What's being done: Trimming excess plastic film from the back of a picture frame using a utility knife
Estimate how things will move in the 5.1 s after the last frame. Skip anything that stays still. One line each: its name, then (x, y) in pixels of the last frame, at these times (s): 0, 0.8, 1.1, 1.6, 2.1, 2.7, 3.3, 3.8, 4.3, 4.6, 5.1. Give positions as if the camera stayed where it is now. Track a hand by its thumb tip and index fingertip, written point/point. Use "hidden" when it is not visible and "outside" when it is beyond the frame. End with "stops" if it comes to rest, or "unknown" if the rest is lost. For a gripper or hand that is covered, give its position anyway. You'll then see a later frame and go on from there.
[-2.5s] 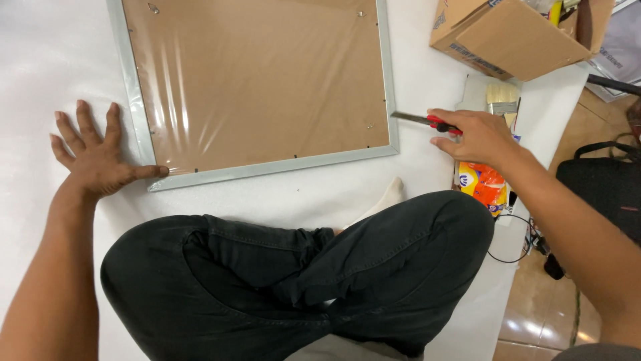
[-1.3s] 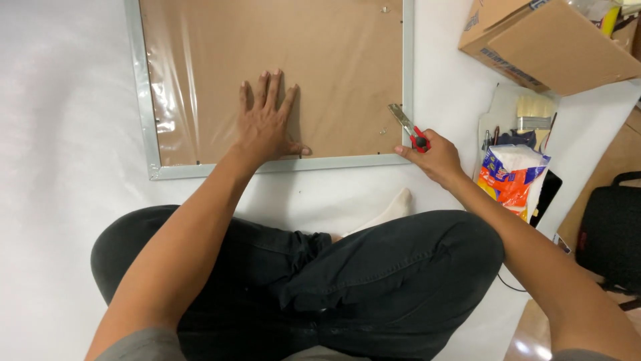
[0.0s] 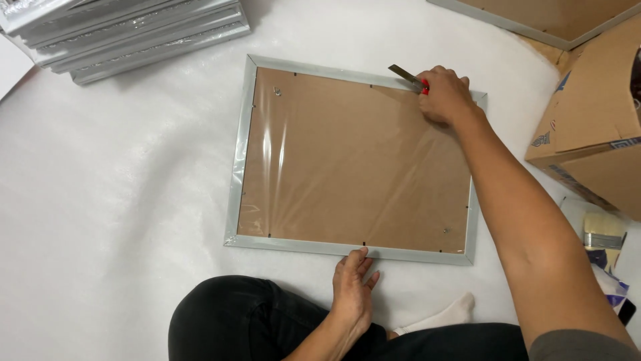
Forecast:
silver picture frame with brown backing: (357, 160) (360, 170) (351, 170) (344, 153) stops
red utility knife: (421, 84) (471, 142) (459, 143) (474, 117) (392, 64) (370, 54) (361, 44) (363, 46) (379, 56) (386, 53) (387, 69)
clear plastic film: (357, 160) (360, 170) (351, 170) (344, 153) stops
left hand: (360, 249)/(366, 249) (347, 223)/(302, 222) (340, 226)/(296, 226) (347, 227)/(283, 222) (358, 65)/(341, 28) (362, 77)/(334, 30) (361, 77)/(330, 32) (359, 81)/(332, 32) (358, 80)/(330, 33) (358, 76)/(344, 35) (357, 77)/(341, 35)
right hand: (429, 94)/(418, 86) (468, 156)/(467, 152) (460, 153)/(456, 156) (468, 125)/(470, 123) (391, 78)/(394, 50) (380, 64)/(370, 41) (372, 63)/(364, 33) (377, 55)/(367, 41) (407, 67)/(387, 64) (400, 64)/(391, 58) (400, 78)/(388, 61)

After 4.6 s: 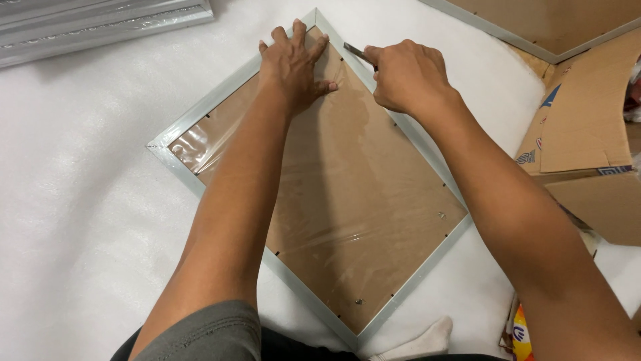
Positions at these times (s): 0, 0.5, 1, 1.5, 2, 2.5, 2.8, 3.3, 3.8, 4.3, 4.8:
red utility knife: (372, 62) (371, 81) (369, 82) (401, 113) (403, 129) (398, 128) (399, 132) (398, 134) (394, 134) (407, 141) (404, 153)
left hand: (336, 84)/(322, 33) (335, 85)/(319, 32) (334, 85)/(319, 32) (335, 85)/(320, 32) (330, 77)/(337, 27) (362, 90)/(334, 45) (358, 92)/(332, 48) (365, 103)/(328, 49) (365, 104)/(329, 51) (365, 105)/(329, 53) (375, 112)/(346, 57)
right hand: (386, 76)/(377, 68) (386, 93)/(372, 70) (393, 105)/(371, 73) (432, 136)/(405, 111) (417, 146)/(405, 123) (413, 144)/(398, 123) (413, 147)/(399, 126) (412, 147)/(397, 125) (410, 151)/(395, 129) (430, 161)/(411, 142) (414, 170)/(405, 144)

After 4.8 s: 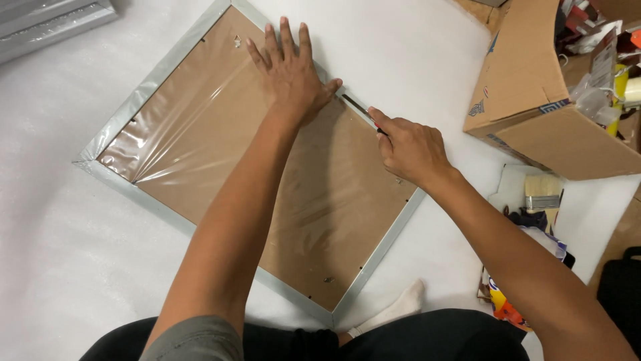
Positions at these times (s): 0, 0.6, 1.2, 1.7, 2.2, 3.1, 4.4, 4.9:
red utility knife: (373, 120) (372, 117) (377, 117) (397, 132) (402, 133) (437, 160) (479, 171) (481, 177)
left hand: (341, 80)/(300, 24) (340, 89)/(295, 36) (339, 88)/(296, 37) (339, 86)/(295, 33) (356, 101)/(323, 57) (356, 102)/(323, 59) (395, 160)/(390, 119) (394, 159)/(389, 120)
right hand: (386, 137)/(373, 111) (385, 137)/(372, 113) (397, 139)/(375, 115) (408, 152)/(390, 131) (396, 148)/(384, 128) (432, 172)/(415, 153) (440, 180)/(426, 159) (432, 185)/(418, 161)

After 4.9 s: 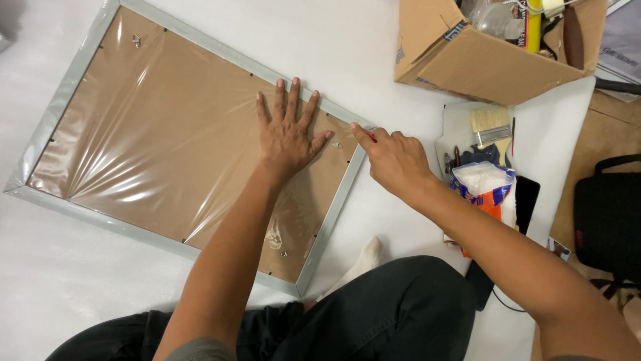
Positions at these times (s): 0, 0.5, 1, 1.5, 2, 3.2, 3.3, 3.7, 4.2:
silver picture frame with brown backing: (184, 141) (184, 141) (184, 141) (184, 141) (184, 141) (234, 174) (231, 178) (216, 180) (216, 180)
red utility knife: (369, 134) (380, 140) (387, 143) (391, 141) (403, 213) (403, 251) stops
clear plastic film: (184, 141) (184, 141) (184, 141) (184, 141) (184, 141) (234, 174) (232, 177) (221, 191) (221, 191)
left hand: (331, 133)/(317, 94) (332, 133)/(318, 93) (333, 133)/(318, 95) (330, 131)/(317, 93) (158, 121)/(107, 85) (135, 236)/(112, 233) (123, 232)/(97, 229) (234, 260)/(209, 187) (231, 254)/(181, 189)
right hand: (376, 149)/(357, 128) (400, 151)/(382, 135) (411, 156)/(392, 139) (406, 152)/(393, 131) (394, 194)/(402, 180) (336, 112)/(356, 111) (337, 129)/(367, 110) (312, 186)/(317, 141) (299, 233)/(295, 162)

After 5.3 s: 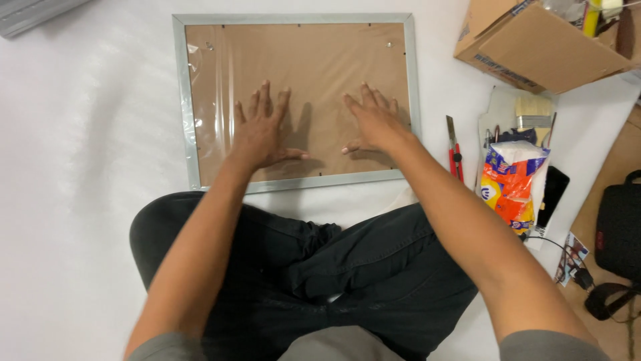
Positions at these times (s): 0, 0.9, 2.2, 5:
clear plastic film: (298, 100) (295, 90) (299, 89) outside
left hand: (310, 159)/(289, 88) (229, 184)/(225, 106) (251, 155)/(220, 98) outside
right hand: (350, 152)/(347, 98) (390, 163)/(378, 104) (390, 139)/(397, 100) unknown

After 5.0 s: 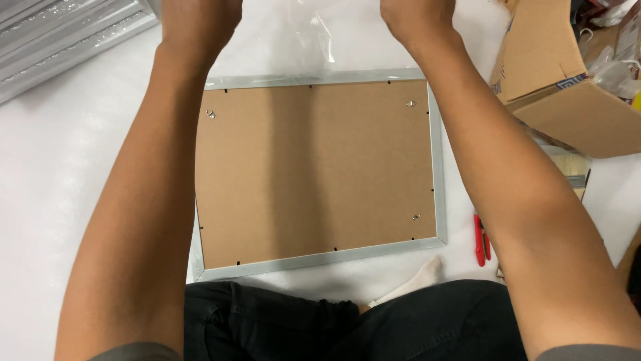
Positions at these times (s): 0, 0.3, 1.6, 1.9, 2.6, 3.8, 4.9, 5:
silver picture frame with brown backing: (317, 172) (317, 172) (320, 163) (313, 165) (314, 160) stops
red utility knife: (481, 233) (481, 233) (481, 233) (481, 233) (557, 220) (314, 168) (303, 168) (304, 168)
left hand: outside outside (199, 186)/(187, 195) (205, 194)/(178, 189) (245, 187)/(210, 162) (303, 156)/(322, 154) (284, 148)/(307, 144) (286, 150)/(309, 145)

